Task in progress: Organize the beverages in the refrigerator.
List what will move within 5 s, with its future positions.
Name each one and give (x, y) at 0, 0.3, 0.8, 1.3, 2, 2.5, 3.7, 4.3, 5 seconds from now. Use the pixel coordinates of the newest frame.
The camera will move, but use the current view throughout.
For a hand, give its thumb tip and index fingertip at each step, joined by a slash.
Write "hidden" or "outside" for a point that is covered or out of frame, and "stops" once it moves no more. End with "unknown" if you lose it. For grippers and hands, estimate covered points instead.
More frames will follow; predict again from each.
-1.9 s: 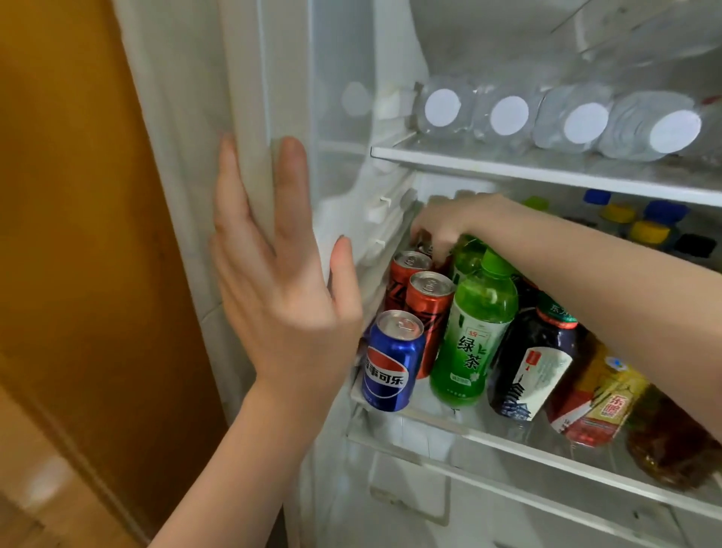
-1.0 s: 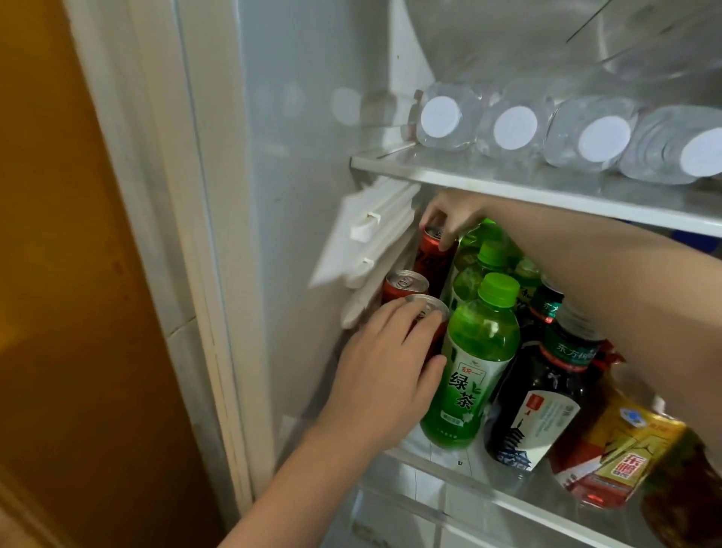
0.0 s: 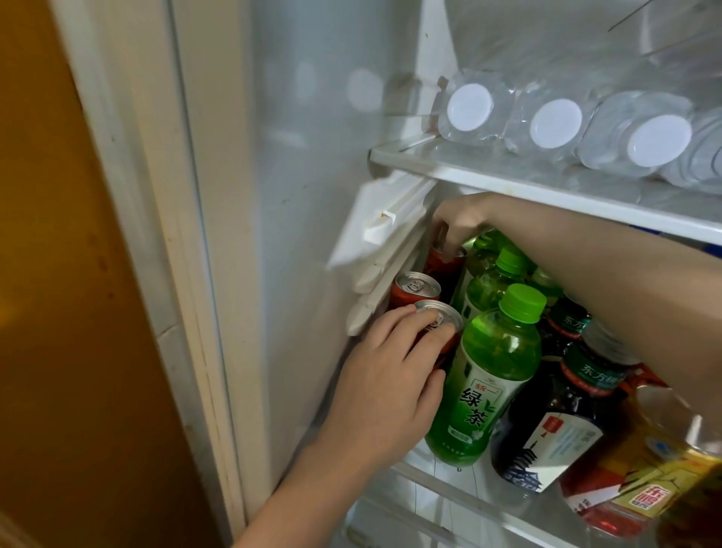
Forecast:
red cola can: (413, 292) (413, 292) (413, 292) (413, 293) (430, 284) (431, 284) (435, 281) hidden hidden
red cola can: (441, 324) (441, 324) (441, 324) (441, 324) (441, 324) (441, 324) (441, 324) (428, 345) (420, 320)
blue Pepsi can: hidden hidden hidden hidden hidden hidden (408, 390) (398, 395) (397, 403)
left hand: (438, 366)/(448, 322) (439, 366)/(449, 322) (434, 363)/(448, 321) (436, 366)/(447, 324) (437, 366)/(447, 323) (438, 369)/(447, 322) (426, 379)/(411, 313) (417, 409)/(402, 367) (409, 421)/(393, 352)
right hand: (442, 259)/(440, 248) (456, 259)/(430, 243) (437, 244)/(433, 236) (397, 293)/(427, 287) (444, 280)/(439, 266) (422, 271)/(444, 265) (420, 269)/(418, 261) (423, 336)/(426, 303) (424, 298)/(421, 283)

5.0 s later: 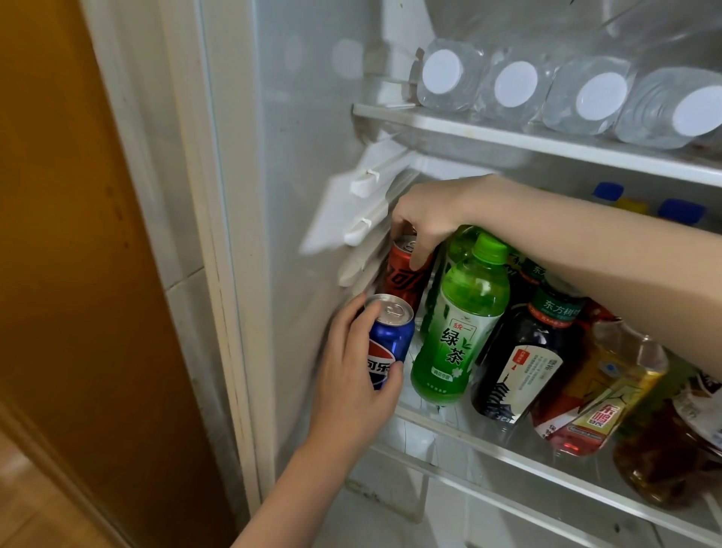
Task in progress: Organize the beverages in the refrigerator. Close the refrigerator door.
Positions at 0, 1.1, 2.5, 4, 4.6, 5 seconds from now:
blue Pepsi can: (385, 341) (390, 336) (392, 328) stops
left hand: (396, 361)/(380, 298) (401, 361)/(371, 293) (404, 362)/(367, 313) (403, 429)/(395, 382) outside/(400, 535) outside
right hand: (409, 256)/(406, 244) (407, 254)/(393, 243) (409, 254)/(389, 232) (535, 473)/(527, 459) outside outside

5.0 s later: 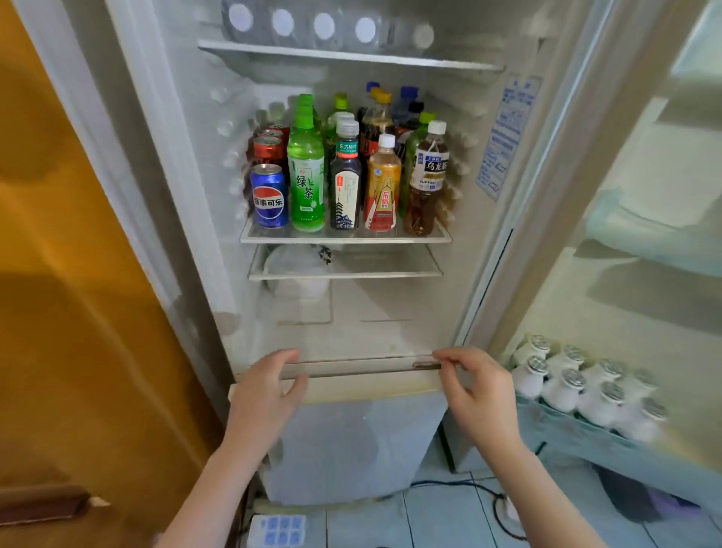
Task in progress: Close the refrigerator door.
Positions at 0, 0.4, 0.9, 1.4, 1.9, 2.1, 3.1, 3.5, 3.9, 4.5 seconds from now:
white refrigerator door: (632, 271) (632, 271) outside outside outside outside hidden (426, 391) (344, 202) (359, 120)
left hand: (307, 370)/(302, 344) (317, 367)/(312, 338) (393, 470)/(378, 430) outside/(443, 505) outside/(394, 533) outside outside outside (206, 446)/(101, 367) (237, 267)/(135, 217)
right hand: (448, 364)/(433, 356) (556, 303)/(552, 278) (713, 332)/outside (710, 349)/outside (635, 366)/(700, 295) (653, 380)/(695, 301) unknown

